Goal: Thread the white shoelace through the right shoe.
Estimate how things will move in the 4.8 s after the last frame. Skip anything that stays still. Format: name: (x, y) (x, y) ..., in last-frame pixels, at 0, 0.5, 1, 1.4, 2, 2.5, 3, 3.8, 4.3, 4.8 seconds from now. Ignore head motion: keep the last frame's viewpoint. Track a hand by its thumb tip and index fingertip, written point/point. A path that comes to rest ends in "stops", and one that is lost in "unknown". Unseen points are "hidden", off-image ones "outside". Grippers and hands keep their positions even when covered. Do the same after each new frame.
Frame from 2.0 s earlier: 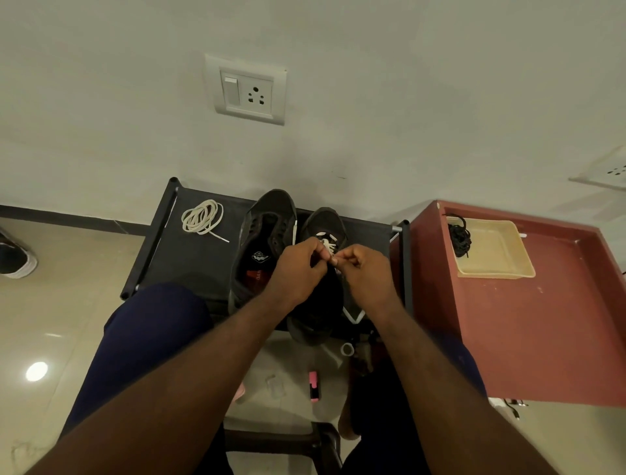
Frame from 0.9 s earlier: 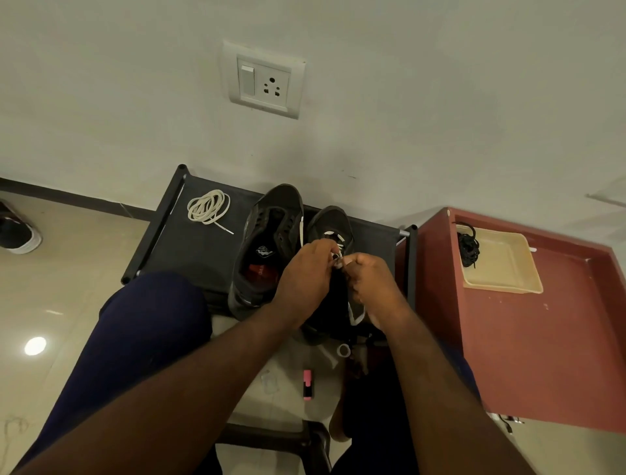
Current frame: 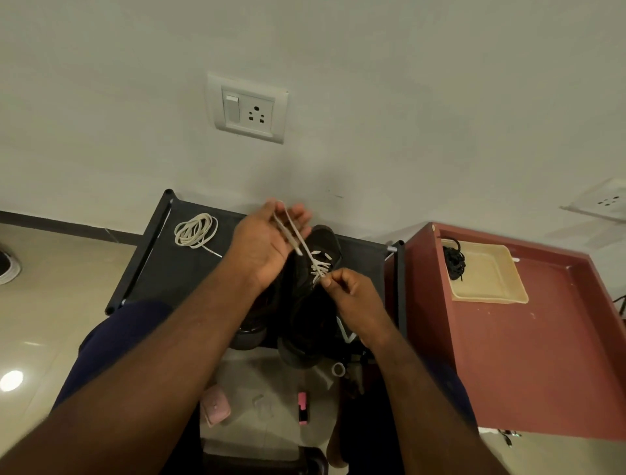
white shoelace: (317, 266) (320, 271) (325, 272) (323, 273) (338, 260) (317, 260) (326, 265) (324, 261) (321, 260) (323, 266)
left hand: (272, 201)/(285, 208) (238, 207)/(247, 220) (321, 278)/(314, 276) (305, 268)/(306, 265) (344, 283)/(357, 274) (317, 257)/(318, 233) (310, 260)/(313, 274) (313, 261)/(322, 269) (328, 268)/(336, 271) (324, 272)/(329, 266)
right hand: (323, 278)/(318, 283) (347, 287)/(340, 292) (349, 268)/(342, 271) (346, 272)/(340, 273) (367, 237)/(363, 229) (321, 267)/(311, 271) (342, 257)/(334, 254) (328, 254)/(324, 255) (330, 270)/(325, 268) (327, 267)/(323, 273)

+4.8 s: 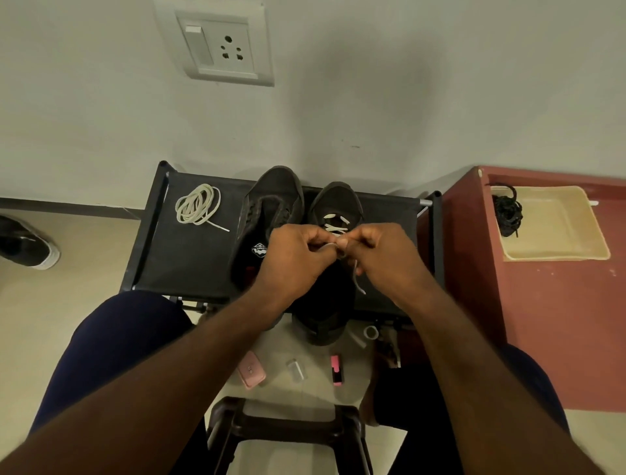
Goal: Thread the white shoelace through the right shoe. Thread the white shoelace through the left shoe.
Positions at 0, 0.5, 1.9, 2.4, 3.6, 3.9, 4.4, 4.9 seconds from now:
black sneaker, right foot: (329, 266) (329, 266) (329, 266) (331, 258) (407, 261) stops
black sneaker, left foot: (265, 241) (265, 241) (265, 241) (265, 241) (265, 241) (270, 249) (283, 255) (278, 258)
white shoelace: (338, 237) (336, 239) (337, 246) (334, 240) (418, 254) (410, 251) stops
left hand: (339, 246)/(344, 239) (335, 243)/(334, 204) (300, 229)/(298, 241) (321, 281)/(323, 268) (389, 312)/(377, 273) (241, 259)/(236, 250) (254, 284)/(246, 293) (170, 219)/(171, 208)
right hand: (342, 240)/(338, 246) (344, 243)/(336, 252) (389, 231)/(390, 234) (328, 286)/(349, 246) (436, 275)/(437, 252) (272, 269)/(293, 248) (291, 283)/(303, 248) (213, 237)/(225, 228)

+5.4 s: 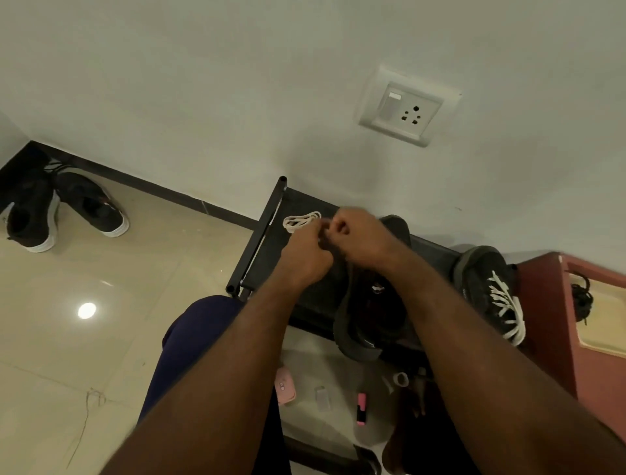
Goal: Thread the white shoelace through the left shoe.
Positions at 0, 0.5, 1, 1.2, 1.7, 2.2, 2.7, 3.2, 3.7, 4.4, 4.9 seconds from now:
white shoelace: (303, 221) (351, 239) (356, 302) (416, 242) (425, 250) (434, 285) (495, 260) (443, 303) (421, 274) (419, 282) (417, 287)
left hand: (328, 251)/(336, 229) (357, 243)/(361, 260) (447, 287)/(434, 314) (423, 265)/(417, 289) (432, 255)/(426, 281) (458, 267)/(443, 289) (475, 249)/(479, 267) (451, 284)/(445, 296) (418, 255)/(433, 261) (389, 251)/(387, 235) (389, 245)/(388, 236)
right hand: (328, 232)/(331, 239) (563, 217)/(568, 219) (447, 284)/(449, 290) (557, 255)/(547, 246) (474, 257)/(477, 261) (457, 266)/(456, 277) (559, 245)/(544, 247) (456, 270)/(444, 279) (422, 264)/(416, 245) (415, 252)/(413, 255) (411, 234)/(402, 232)

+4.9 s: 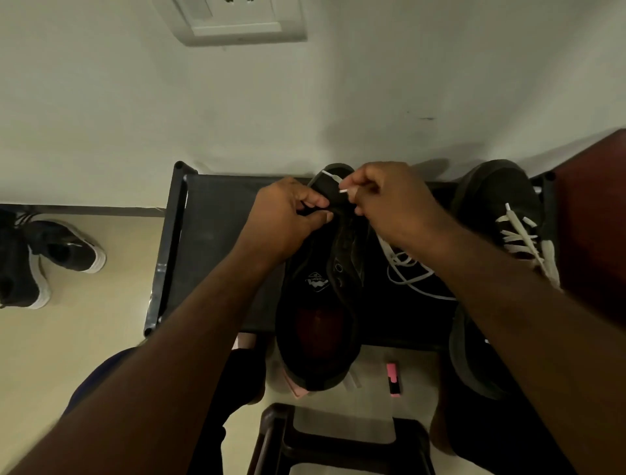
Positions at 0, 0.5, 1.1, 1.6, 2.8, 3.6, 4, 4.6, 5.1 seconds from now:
white shoelace: (393, 255) (352, 205) (358, 213) (356, 213) (359, 215) (350, 207) (352, 210) (349, 209) (345, 209)
left hand: (328, 214)/(325, 201) (324, 213)/(324, 208) (325, 214)/(324, 214) (329, 217)/(328, 216) (322, 217)/(325, 216) (322, 217)/(326, 215) (317, 231)/(318, 216) (321, 227)/(319, 215) (323, 216)/(324, 201)
right hand: (353, 188)/(338, 191) (346, 203)/(340, 216) (347, 209)/(344, 212) (344, 210)/(340, 215) (345, 209)/(343, 215) (333, 214)/(333, 218) (339, 214)/(332, 210) (349, 213)/(346, 198) (339, 215)/(352, 199)

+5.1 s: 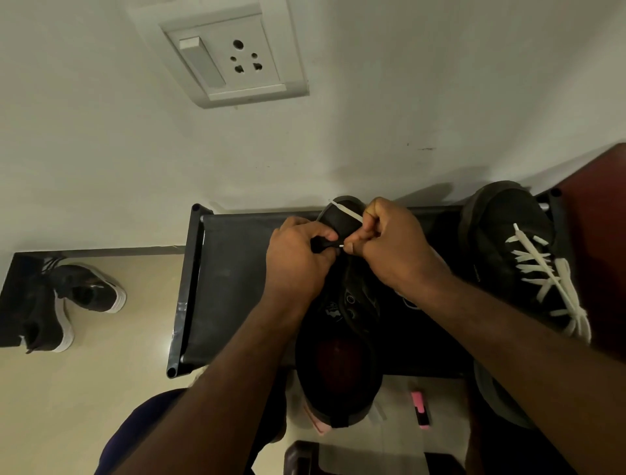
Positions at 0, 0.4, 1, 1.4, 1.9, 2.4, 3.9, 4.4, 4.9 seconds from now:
white shoelace: (356, 240) (353, 239) (355, 250) (347, 245) (345, 248) (330, 240) (301, 256) (354, 260) (380, 264)
left hand: (335, 248)/(335, 233) (337, 247)/(334, 234) (330, 246)/(329, 249) (315, 222)/(321, 237) (324, 228)/(302, 264) (283, 173)/(301, 189) (200, 168)/(217, 187) (302, 235)/(302, 241) (324, 243)/(317, 249)
right hand: (350, 246)/(362, 230) (343, 244)/(350, 248) (342, 254)/(336, 238) (342, 254)/(338, 236) (342, 253)/(339, 238) (343, 257)/(341, 239) (338, 209)/(351, 199) (386, 196)/(382, 212) (346, 292)/(347, 303)

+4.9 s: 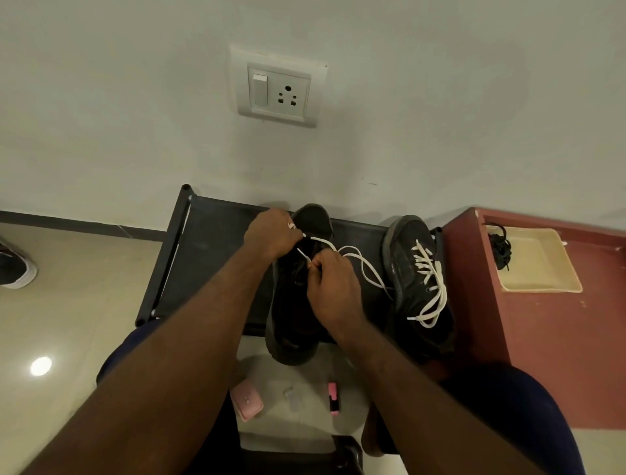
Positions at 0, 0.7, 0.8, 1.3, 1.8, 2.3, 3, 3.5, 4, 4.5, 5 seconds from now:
white shoelace: (337, 250) (318, 250) (331, 264) (374, 340) (344, 266) (326, 241) (325, 243) (353, 279) (464, 85) outside outside
left hand: (298, 232)/(291, 236) (254, 103)/(266, 107) (267, 30)/(282, 42) outside (308, 217)/(295, 213) (302, 229)/(295, 231) (298, 207)/(297, 215) outside unknown
right hand: (313, 264)/(314, 270) (374, 173)/(368, 182) (419, 103)/(405, 111) outside (423, 169)/(412, 176) (333, 255)/(331, 262) (359, 203)/(355, 209) outside unknown

